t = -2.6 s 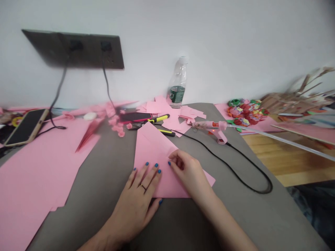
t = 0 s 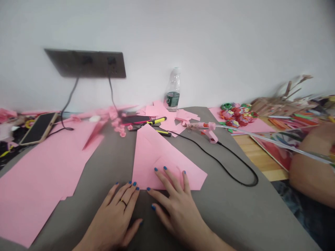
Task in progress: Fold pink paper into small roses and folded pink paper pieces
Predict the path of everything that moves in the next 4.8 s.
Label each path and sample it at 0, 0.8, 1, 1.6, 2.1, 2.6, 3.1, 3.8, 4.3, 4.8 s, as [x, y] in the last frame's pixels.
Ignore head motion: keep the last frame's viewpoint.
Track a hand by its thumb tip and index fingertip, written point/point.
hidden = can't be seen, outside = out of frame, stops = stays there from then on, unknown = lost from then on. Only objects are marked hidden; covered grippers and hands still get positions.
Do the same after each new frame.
folded pink paper sheet: [161, 163] [160, 163] [160, 163] [160, 164] [164, 181] [169, 188] [165, 195] [166, 194] [168, 190] [169, 194]
left hand: [135, 211]/[141, 192] [137, 205]/[147, 189] [134, 205]/[146, 190] [147, 205]/[154, 185] [156, 195]/[157, 178] [155, 218]/[166, 200] [136, 197]/[145, 183] [139, 205]/[153, 185] [158, 213]/[161, 184] [152, 203]/[163, 182]
right hand: [154, 201]/[148, 191] [202, 196]/[196, 194] [204, 195]/[198, 195] [204, 194]/[195, 182] [203, 201]/[194, 202] [157, 164]/[149, 159] [169, 158]/[168, 163] [167, 156]/[165, 160] [162, 157]/[157, 148] [162, 172]/[151, 162]

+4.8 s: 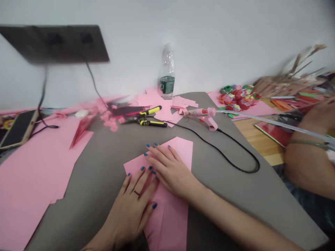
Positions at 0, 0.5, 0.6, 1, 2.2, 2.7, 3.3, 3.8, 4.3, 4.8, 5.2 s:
folded pink paper sheet: [165, 188] [162, 191] [162, 191] [161, 190] [159, 197] [160, 199] [160, 199] [159, 199] [159, 198] [162, 198] [164, 196]
left hand: [149, 198]/[159, 177] [139, 197]/[138, 172] [138, 198]/[138, 172] [131, 175]/[136, 171] [121, 172]/[129, 169] [127, 183]/[134, 170] [126, 184]/[136, 170] [138, 190]/[141, 172] [134, 188]/[141, 172] [132, 186]/[141, 172] [134, 189]/[142, 173]
right hand: [157, 166]/[146, 157] [153, 173]/[145, 159] [153, 173]/[144, 160] [165, 150]/[157, 146] [170, 194]/[153, 176] [168, 198]/[154, 177] [168, 202]/[154, 177] [168, 214]/[155, 179] [156, 213]/[147, 174] [196, 202]/[188, 177] [205, 198]/[195, 175]

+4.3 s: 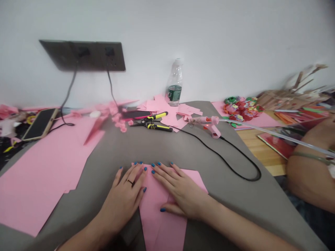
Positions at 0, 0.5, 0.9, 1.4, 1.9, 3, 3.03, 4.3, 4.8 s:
folded pink paper sheet: [163, 197] [166, 197] [168, 196] [166, 195] [169, 196] [163, 169] [165, 171] [174, 170] [173, 173]
left hand: [140, 185]/[147, 171] [138, 183]/[147, 171] [141, 186]/[148, 172] [141, 186]/[151, 174] [140, 171]/[140, 170] [137, 182]/[130, 184] [138, 185]/[131, 185] [137, 199]/[138, 206] [130, 198]/[139, 198]
right hand: [159, 210]/[152, 174] [199, 205]/[191, 179] [207, 201]/[198, 178] [168, 209]/[160, 183] [205, 200]/[192, 188] [169, 194]/[152, 187] [168, 194]/[153, 190] [156, 188]/[160, 194] [158, 184]/[160, 189]

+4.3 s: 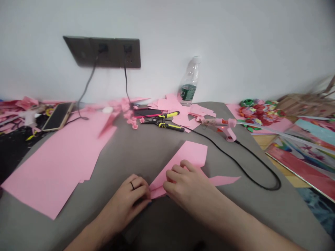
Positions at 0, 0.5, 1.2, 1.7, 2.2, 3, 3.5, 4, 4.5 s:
left hand: [147, 195]/[149, 201] [141, 193]/[150, 194] [160, 239]/[156, 207] [150, 229]/[155, 204] [129, 211]/[143, 200] [130, 211]/[144, 200] [133, 213]/[145, 200] [130, 212]/[144, 200] [131, 213]/[145, 201]

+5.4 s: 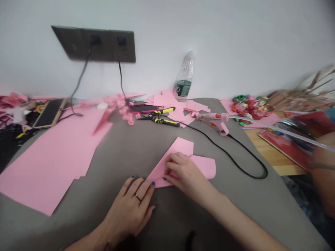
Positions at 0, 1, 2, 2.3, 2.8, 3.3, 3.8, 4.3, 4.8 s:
left hand: [155, 201]/[155, 186] [162, 199]/[162, 179] [167, 207]/[168, 178] [168, 206]/[168, 177] [172, 216]/[166, 178] [171, 213]/[168, 177] [169, 213]/[166, 179] [168, 209]/[168, 178] [151, 183]/[165, 179]
right hand: [165, 175]/[167, 177] [181, 165]/[183, 167] [182, 164]/[184, 166] [181, 163]/[182, 162] [167, 165]/[163, 149] [196, 160]/[204, 142] [175, 200]/[165, 189] [204, 190]/[199, 188] [203, 172]/[202, 182]

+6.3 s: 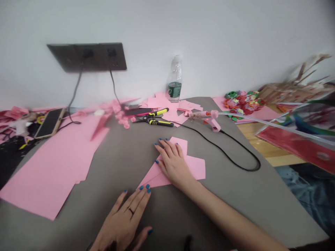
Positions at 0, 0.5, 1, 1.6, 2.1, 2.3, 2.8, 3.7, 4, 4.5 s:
folded pink paper sheet: [174, 166] [174, 165] [177, 168] [180, 172] [180, 173] [179, 173] [178, 173] [176, 169] [174, 170] [172, 171]
left hand: [145, 216]/[151, 193] [133, 189]/[138, 186] [144, 181]/[146, 184] [144, 203]/[151, 190] [138, 211]/[147, 191] [131, 210]/[144, 191] [130, 199]/[144, 191] [141, 160]/[143, 163] [141, 161]/[144, 165] [134, 163]/[139, 166]
right hand: [158, 158]/[155, 146] [160, 158]/[154, 147] [160, 170]/[156, 171] [171, 193]/[161, 182] [165, 211]/[157, 182] [173, 210]/[163, 183] [202, 193]/[187, 183] [166, 153]/[165, 155] [165, 157]/[163, 161] [169, 167]/[158, 161]

